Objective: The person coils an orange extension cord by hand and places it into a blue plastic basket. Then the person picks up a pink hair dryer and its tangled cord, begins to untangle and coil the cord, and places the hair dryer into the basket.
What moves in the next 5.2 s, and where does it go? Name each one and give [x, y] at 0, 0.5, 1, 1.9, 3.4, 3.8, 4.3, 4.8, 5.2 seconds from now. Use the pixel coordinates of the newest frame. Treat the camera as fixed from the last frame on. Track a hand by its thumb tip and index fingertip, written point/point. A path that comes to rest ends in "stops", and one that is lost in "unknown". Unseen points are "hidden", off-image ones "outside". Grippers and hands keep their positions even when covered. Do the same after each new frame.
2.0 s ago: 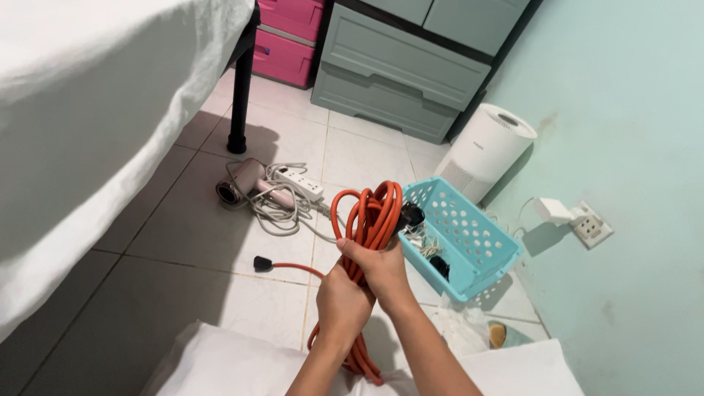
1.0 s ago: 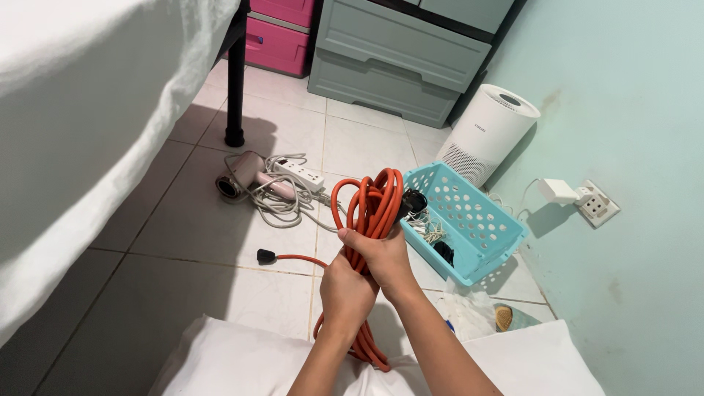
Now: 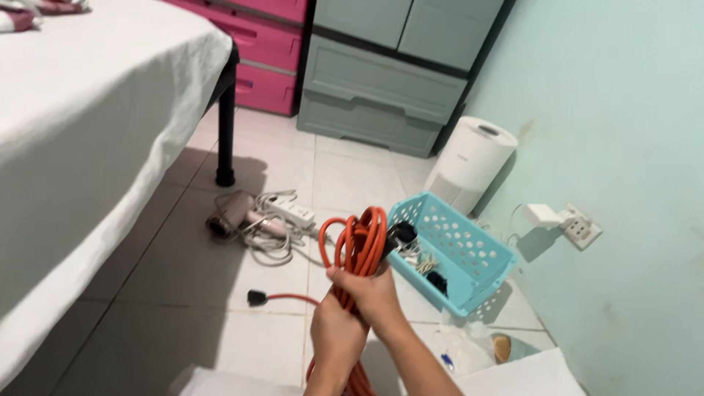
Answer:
orange extension cord: [351, 284] [355, 276] [359, 279] [279, 289] [268, 264] [264, 274] [296, 276] [286, 282] [283, 276]
left hand: [367, 299]/[354, 289] [368, 296]/[349, 281] [366, 295]/[360, 292] [345, 301]/[323, 285] [319, 283]/[306, 269] [305, 267]/[299, 268] [328, 287]/[321, 275] [313, 284]/[308, 276] [312, 275]/[309, 274]
right hand: [332, 270]/[344, 265] [329, 272]/[343, 244] [343, 266]/[353, 264] [349, 379]/[319, 349] outside/[319, 339] [323, 372]/[313, 335] [331, 367]/[326, 327] [332, 384]/[310, 339] [318, 365]/[316, 339]

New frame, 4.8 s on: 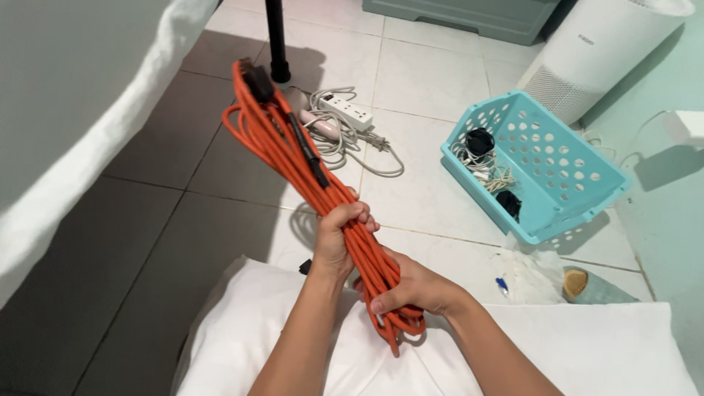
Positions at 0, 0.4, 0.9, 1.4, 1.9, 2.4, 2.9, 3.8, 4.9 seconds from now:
orange extension cord: [330, 200] [328, 192] [320, 204] [350, 202] [270, 185] [325, 180] [303, 191] [418, 206] [362, 185]
left hand: [359, 205]/[354, 195] [360, 194]/[357, 193] [341, 196]/[341, 200] [379, 196]/[373, 199] [294, 171]/[289, 179] [361, 194]/[354, 193] [363, 193]/[359, 195] [442, 230]/[444, 226] [400, 215]/[398, 208]
right hand: [372, 308]/[355, 259] [362, 284]/[364, 258] [365, 296]/[367, 266] [401, 251]/[378, 244] [441, 310]/[424, 268] [552, 234]/[534, 211] [531, 108]/[532, 63] [445, 213]/[440, 209] [454, 236]/[429, 228]

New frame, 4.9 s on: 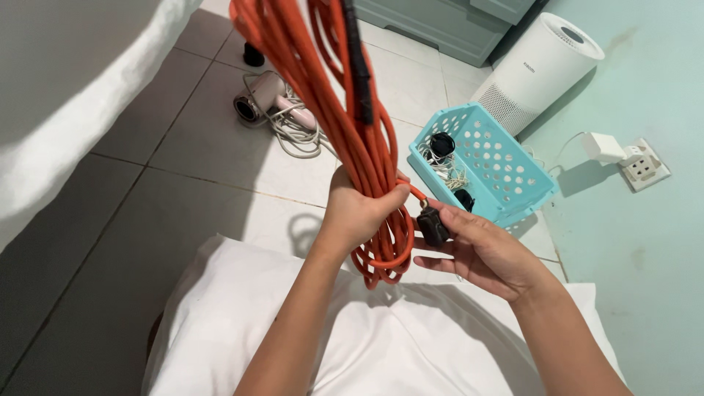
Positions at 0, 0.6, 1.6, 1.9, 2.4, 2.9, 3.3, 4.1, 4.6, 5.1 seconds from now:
orange extension cord: [368, 160] [389, 168] [411, 154] [419, 187] [456, 202] [591, 112] [571, 149] [512, 161] [511, 166] [519, 163]
left hand: [407, 186]/[402, 182] [421, 199]/[419, 189] [426, 207]/[426, 181] [430, 256]/[441, 227] [406, 198]/[431, 221] [397, 222]/[394, 224] [384, 239]/[379, 238] [375, 254]/[370, 253] [373, 257]/[368, 256] [367, 268]/[359, 262]
right hand: [448, 209]/[419, 205] [433, 227]/[406, 211] [425, 225]/[437, 199] [401, 213]/[420, 154] [447, 166]/[442, 169] [558, 109]/[563, 96] [539, 166]/[534, 149] [502, 183]/[508, 159] [504, 187]/[510, 169] [511, 182]/[516, 160]

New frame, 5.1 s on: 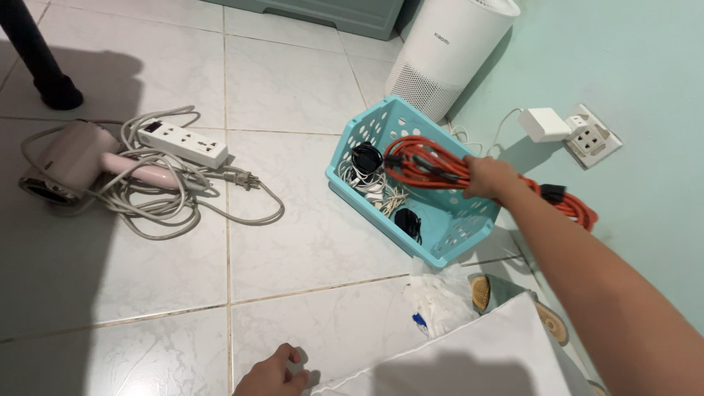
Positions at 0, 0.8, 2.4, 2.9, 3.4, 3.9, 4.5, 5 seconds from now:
orange extension cord: [473, 178] [444, 142] [494, 147] [466, 167] [472, 159] [476, 162] stops
pink hair dryer: [79, 162] [79, 162] [79, 162] [79, 162] [79, 162] [79, 162] [80, 153] [63, 164]
right hand: [466, 198]/[466, 165] [444, 167]/[453, 131] [476, 140]/[505, 130] [450, 161]/[481, 156] [450, 163]/[503, 145] [331, 201]/[320, 183] [141, 186]/[142, 145] [173, 216]/[160, 203]

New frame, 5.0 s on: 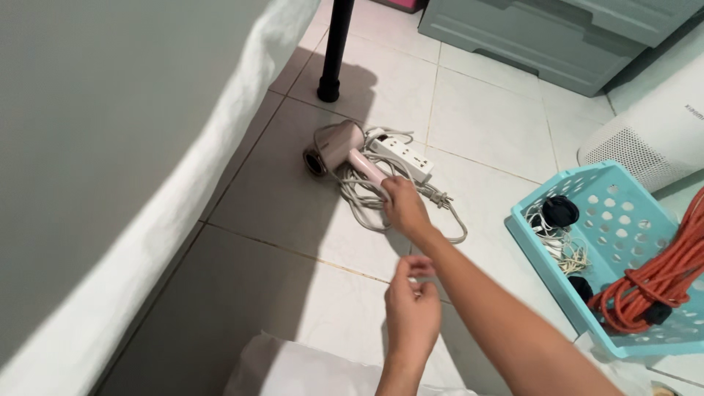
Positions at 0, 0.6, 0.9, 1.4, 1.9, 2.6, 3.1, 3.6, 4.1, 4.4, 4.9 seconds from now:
pink hair dryer: [341, 148] [386, 250] [380, 247] [436, 273] [569, 246] [513, 280] [505, 292] [516, 295] stops
white power strip with grey cord: [400, 156] [400, 156] [400, 156] [400, 156] [400, 156] [442, 235] [445, 261] [423, 292] [418, 288] [435, 315] [417, 302]
left hand: [425, 286]/[425, 264] [393, 266]/[339, 259] [401, 266]/[352, 257] [392, 275]/[393, 244] [411, 283]/[389, 250] [427, 270]/[437, 273] [523, 335]/[535, 337] [440, 308]/[455, 307] [461, 306]/[449, 278] outside/[410, 372] [392, 390]/[375, 377]
right hand: [390, 205]/[384, 193] [462, 324]/[430, 311] [454, 287]/[431, 268] [443, 287]/[449, 271] [528, 254]/[530, 244] [500, 297]/[503, 298] [504, 308]/[499, 301] [592, 302]/[576, 275] [462, 352]/[463, 311] [576, 294]/[562, 276] [539, 329]/[551, 322]

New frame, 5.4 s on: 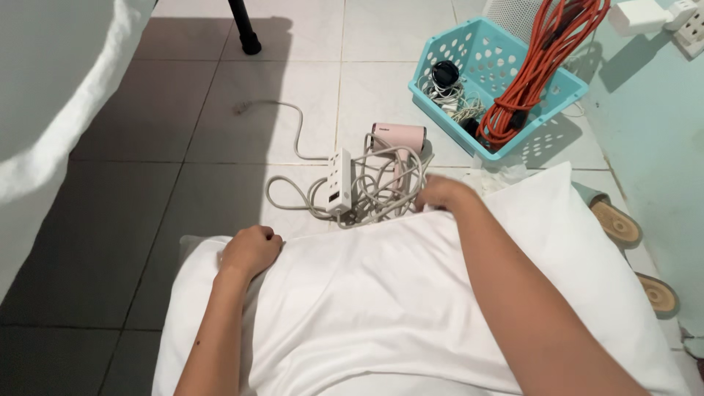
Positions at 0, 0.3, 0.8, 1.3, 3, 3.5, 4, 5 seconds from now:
white power strip with grey cord: [340, 180] [340, 180] [340, 180] [340, 180] [340, 180] [319, 185] [315, 187] [278, 181]
left hand: [278, 241]/[275, 241] [294, 245]/[283, 239] [399, 240]/[396, 219] [402, 236]/[402, 215] [399, 226]/[404, 206] [339, 188]/[342, 171] [274, 168]/[269, 157] [311, 163]/[309, 154]
right hand: [422, 201]/[422, 186] [437, 165]/[439, 148] [403, 183]/[407, 191] [395, 176]/[397, 181] unknown

